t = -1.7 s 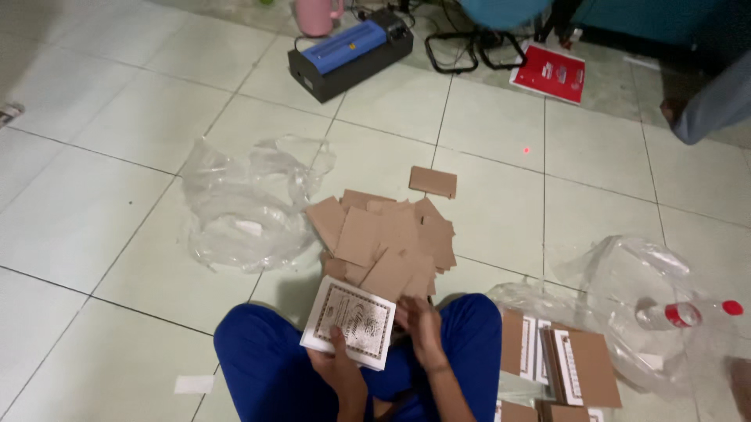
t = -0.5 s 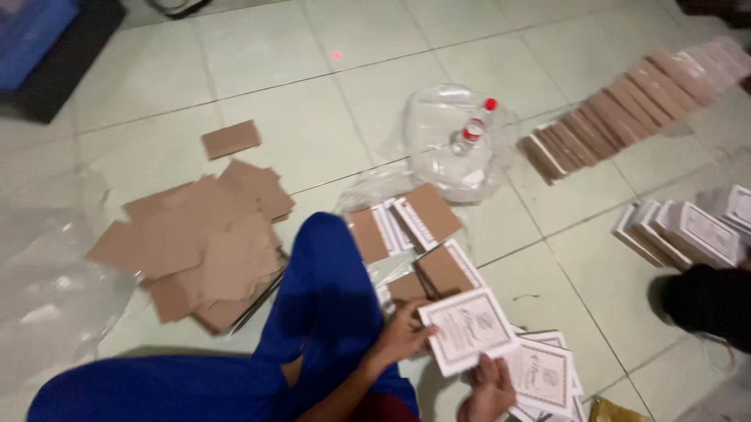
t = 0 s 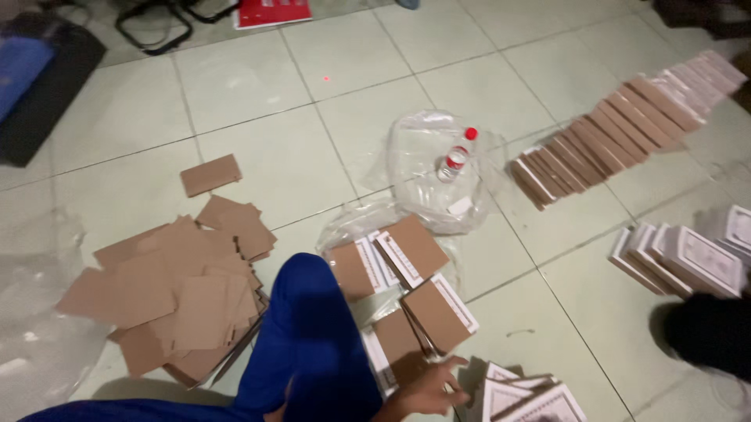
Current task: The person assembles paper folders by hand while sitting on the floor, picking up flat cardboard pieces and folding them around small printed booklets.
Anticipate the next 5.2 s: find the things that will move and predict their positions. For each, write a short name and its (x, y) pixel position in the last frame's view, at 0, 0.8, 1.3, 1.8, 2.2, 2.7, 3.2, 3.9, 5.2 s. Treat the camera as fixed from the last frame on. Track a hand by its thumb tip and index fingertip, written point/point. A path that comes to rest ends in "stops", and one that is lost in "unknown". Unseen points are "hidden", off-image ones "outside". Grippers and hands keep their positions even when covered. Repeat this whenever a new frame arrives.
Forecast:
white printed booklet: (411, 250) (410, 257) (414, 254) (324, 277) (157, 345) (200, 362) (194, 341) (167, 338) (189, 362)
brown paper cover sheet: hidden hidden hidden hidden hidden hidden hidden (184, 329) (250, 320)
left hand: (470, 408)/(468, 389) (317, 308)/(314, 302) (225, 349)/(223, 344) (198, 346)/(203, 346) (201, 384)/(191, 364) (153, 366)/(160, 361) (208, 350)/(180, 341) (167, 335)/(169, 357) (163, 347)/(165, 346)
right hand: (550, 387)/(565, 381) (404, 267)/(437, 261) (396, 266)/(427, 270) (287, 304)/(296, 276) (143, 386)/(151, 375) (216, 351)/(214, 323) (207, 385)/(205, 363) (193, 375)/(201, 323) (252, 302)/(251, 318)

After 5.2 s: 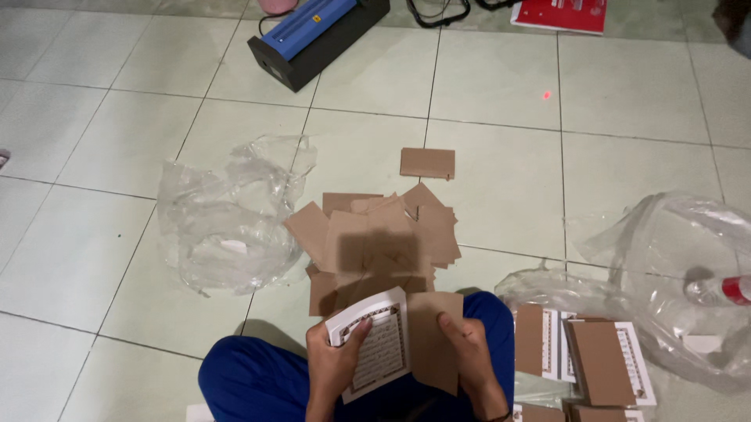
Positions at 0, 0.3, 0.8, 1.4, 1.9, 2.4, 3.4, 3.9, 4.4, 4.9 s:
white printed booklet: (371, 345) (369, 347) (371, 346) (375, 349) (374, 349) (374, 351) (372, 355) (367, 363) (363, 367) (361, 372)
brown paper cover sheet: (434, 340) (435, 342) (432, 346) (431, 335) (424, 335) (418, 340) (392, 351) (360, 349) (331, 355) (321, 365)
left hand: (369, 328)/(367, 325) (365, 328)/(363, 331) (368, 329)/(366, 334) (370, 328)/(369, 328) (368, 326)/(368, 327) (366, 330)/(363, 334) (363, 334)/(361, 336) (351, 343)/(351, 343) (337, 352)/(341, 348) (358, 368)/(347, 357)
right hand: (445, 324)/(434, 337) (445, 325)/(432, 336) (445, 325)/(432, 333) (442, 341)/(445, 355) (448, 335)/(437, 329) (448, 336)/(437, 330) (438, 353)/(433, 346) (439, 346)/(437, 352) (432, 347)/(430, 351) (427, 353)/(429, 367)

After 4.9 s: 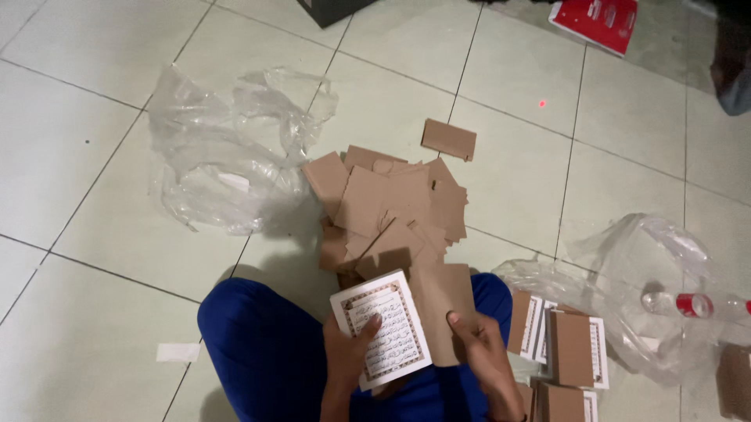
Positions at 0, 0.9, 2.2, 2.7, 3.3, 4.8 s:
white printed booklet: (381, 329) (377, 313) (410, 322) (415, 302) (396, 290) (389, 292)
brown paper cover sheet: (445, 313) (437, 288) (419, 235) stops
brown paper cover sheet: hidden hidden hidden (428, 305) (415, 277) (439, 298)
left hand: (382, 324)/(366, 313) (370, 305)/(352, 294) (395, 321)/(389, 306) (371, 279)/(383, 258) (400, 288)/(394, 273) (389, 287)/(381, 276)
right hand: (453, 320)/(449, 333) (442, 316)/(444, 315) (438, 298)/(397, 315) (443, 305)/(441, 270) (401, 313)/(430, 270) (446, 280)/(465, 309)

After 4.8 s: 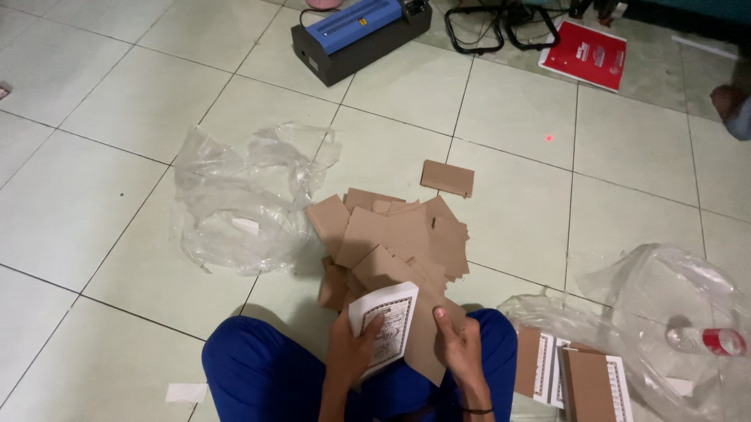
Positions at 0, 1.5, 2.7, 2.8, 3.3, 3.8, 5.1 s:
white printed booklet: (383, 328) (375, 321) (369, 326) (369, 327) (368, 332) (358, 333) outside
brown paper cover sheet: (432, 334) (439, 311) (439, 313) (441, 315) (448, 312) (441, 302) (418, 267)
left hand: (382, 323)/(374, 312) (368, 311)/(363, 305) (359, 314)/(356, 311) (360, 315)/(356, 312) (362, 324)/(359, 320) (346, 327)/(340, 319) outside
right hand: (439, 315)/(459, 345) (443, 324)/(436, 333) (441, 325)/(431, 318) (442, 326)/(432, 318) (450, 324)/(440, 324) (442, 313)/(430, 316) outside

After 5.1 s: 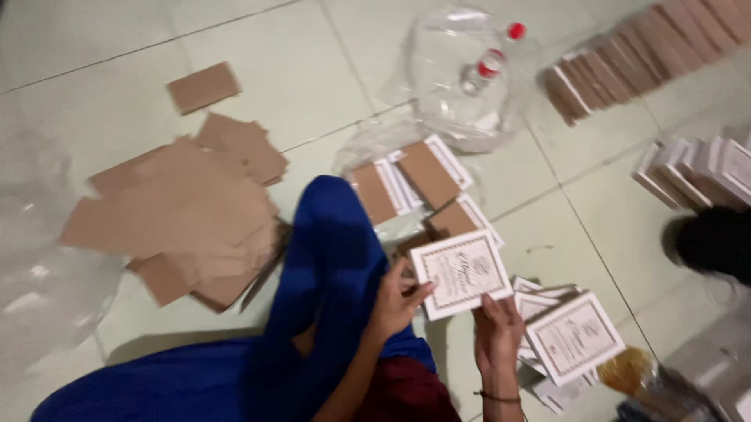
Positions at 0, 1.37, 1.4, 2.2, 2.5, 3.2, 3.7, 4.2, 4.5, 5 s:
white printed booklet: (461, 273) (563, 333) (563, 333) hidden hidden hidden hidden hidden hidden hidden
white printed booklet: (465, 220) (469, 226) (471, 226) (246, 288) (219, 292) (210, 292) (199, 280) (200, 281) (198, 285) (191, 293)
brown paper cover sheet: hidden hidden hidden outside outside (45, 265) (35, 231) (32, 228) (2, 235) outside
left hand: (433, 292)/(421, 282) (378, 251)/(380, 252) (378, 251)/(380, 252) (242, 276)/(250, 267) (208, 281)/(212, 264) (212, 285)/(203, 279) (197, 279)/(194, 280) (199, 285)/(182, 283) (198, 290)/(179, 287) (197, 299)/(175, 294)
right hand: (482, 301)/(482, 282) (455, 265)/(465, 224) (456, 264)/(465, 226) (304, 279)/(273, 280) (258, 312)/(260, 242) (277, 235)/(289, 244) (265, 257)/(271, 257) (267, 244)/(272, 241) (264, 245)/(266, 239) (261, 244)/(262, 224)

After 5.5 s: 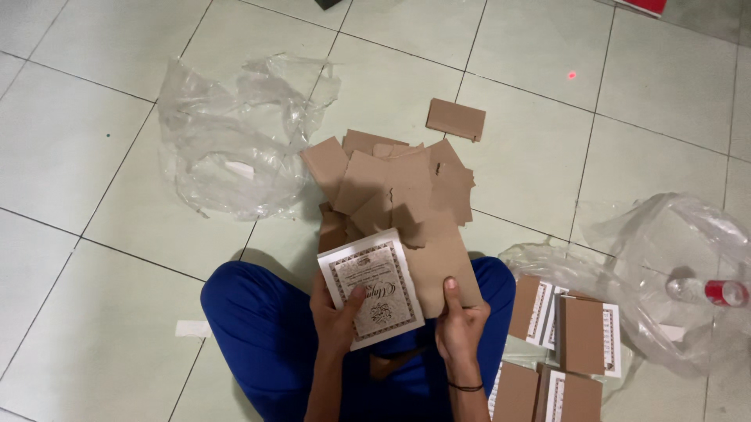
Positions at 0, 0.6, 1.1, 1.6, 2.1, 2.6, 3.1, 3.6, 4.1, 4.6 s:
white printed booklet: (372, 290) (376, 296) (370, 299) (415, 318) (388, 275) (383, 283) (374, 290) stops
brown paper cover sheet: (442, 265) (446, 263) (401, 211) stops
brown paper cover sheet: hidden hidden hidden (429, 313) (402, 267) (427, 285) (435, 295) (439, 299) (440, 301) (445, 293)
left hand: (363, 294)/(345, 275) (365, 301)/(350, 281) (357, 309)/(340, 287) (402, 327)/(418, 332) (377, 278)/(376, 268) (374, 285)/(365, 267) (369, 289)/(358, 279) stops
right hand: (450, 287)/(448, 277) (454, 289)/(454, 275) (433, 248)/(431, 255) (441, 292)/(423, 269) (407, 301)/(435, 261) (428, 288)/(435, 286) (446, 280)/(464, 307) (450, 282)/(475, 309) (450, 281)/(460, 304) (443, 297)/(444, 316)

